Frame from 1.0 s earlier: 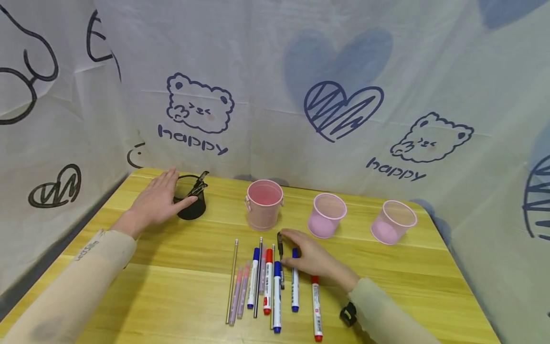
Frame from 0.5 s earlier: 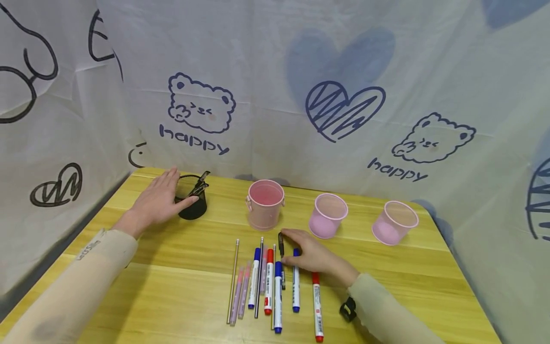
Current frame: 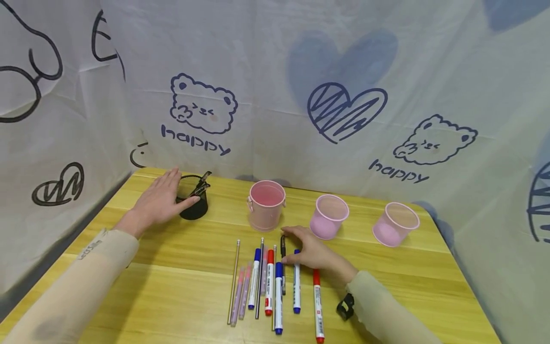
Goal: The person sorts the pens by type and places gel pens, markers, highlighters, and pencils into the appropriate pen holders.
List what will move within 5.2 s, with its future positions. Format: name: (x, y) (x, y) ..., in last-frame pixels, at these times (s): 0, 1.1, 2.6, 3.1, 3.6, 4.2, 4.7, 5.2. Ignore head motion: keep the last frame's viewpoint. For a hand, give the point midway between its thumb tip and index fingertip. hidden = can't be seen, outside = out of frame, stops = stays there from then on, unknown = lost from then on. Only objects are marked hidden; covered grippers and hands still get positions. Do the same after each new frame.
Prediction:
black gel pen: (284, 265) (285, 256) (263, 224) (246, 209) (235, 193) (225, 175) (214, 177) (205, 184)
right hand: (279, 240) (283, 231) (268, 206) (255, 196) (245, 182) (241, 165) (230, 164) (220, 172)

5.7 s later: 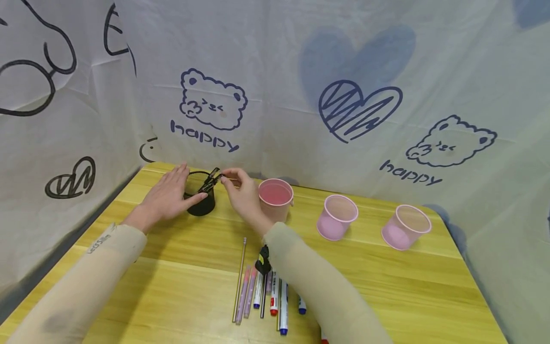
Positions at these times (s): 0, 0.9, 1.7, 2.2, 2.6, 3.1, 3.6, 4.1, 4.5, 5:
red-capped white marker: (324, 341) (324, 341) (324, 341) (324, 341) (324, 341) (324, 341) (342, 307) (337, 305) (343, 304) (336, 296)
right hand: (223, 175) (219, 181) (267, 198) (300, 214) (309, 230) (314, 254) (319, 267) (317, 269) (316, 266) (316, 253)

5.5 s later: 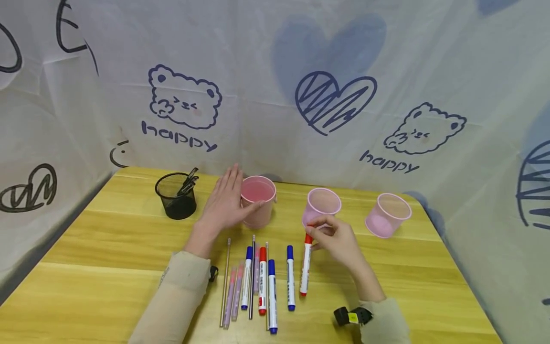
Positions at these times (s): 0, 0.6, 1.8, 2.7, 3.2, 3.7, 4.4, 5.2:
red-capped white marker: (307, 261) (297, 198) (269, 191) (261, 198) stops
right hand: (304, 226) (315, 180) (280, 174) (271, 184) (279, 189) (292, 208) (290, 237) (286, 251)

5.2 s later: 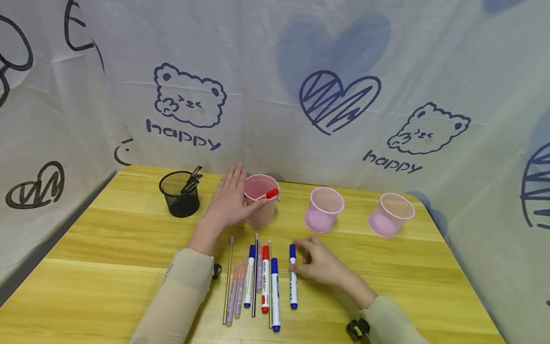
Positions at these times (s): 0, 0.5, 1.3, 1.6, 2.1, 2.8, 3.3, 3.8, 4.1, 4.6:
blue-capped white marker: (293, 276) (291, 275) (292, 274) (292, 274) (292, 259) (293, 214) (290, 187) (276, 189) (271, 194) (265, 198)
right hand: (289, 250) (284, 250) (281, 250) (281, 248) (285, 233) (298, 199) (301, 182) (289, 181) (282, 183) (274, 187)

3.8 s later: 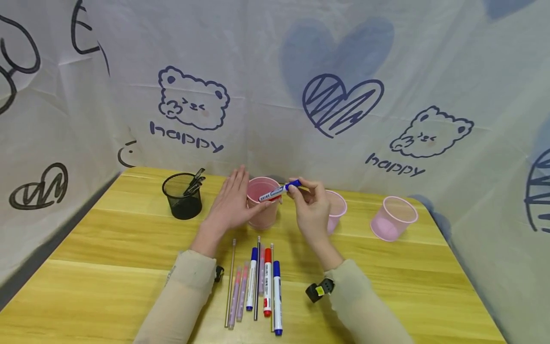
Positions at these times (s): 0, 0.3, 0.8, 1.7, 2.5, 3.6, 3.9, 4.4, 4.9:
blue-capped white marker: (279, 191) (274, 196) (267, 200) stops
blue-capped white marker: (278, 297) (278, 297) (278, 297) (278, 297) (278, 297) (280, 298) (284, 298) (288, 299) (288, 288)
right hand: (292, 184) (285, 186) (276, 190) (283, 217) (274, 255) (273, 266) (274, 267) (276, 267) (280, 256)

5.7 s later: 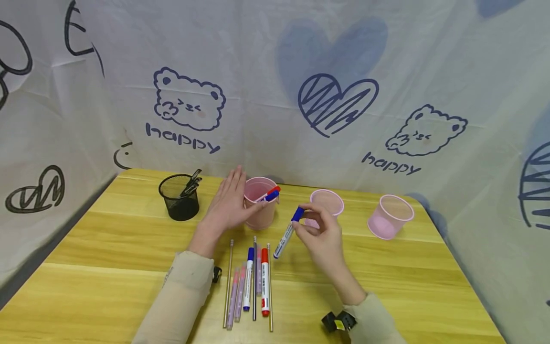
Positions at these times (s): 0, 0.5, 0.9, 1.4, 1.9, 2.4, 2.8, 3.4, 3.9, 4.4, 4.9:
blue-capped white marker: (288, 233) (297, 202) (292, 190) (281, 192) (273, 196) (267, 200) stops
right hand: (294, 213) (308, 194) (307, 185) (293, 184) (281, 188) (274, 191) (273, 193) (277, 211) (271, 234) (263, 250) (260, 256)

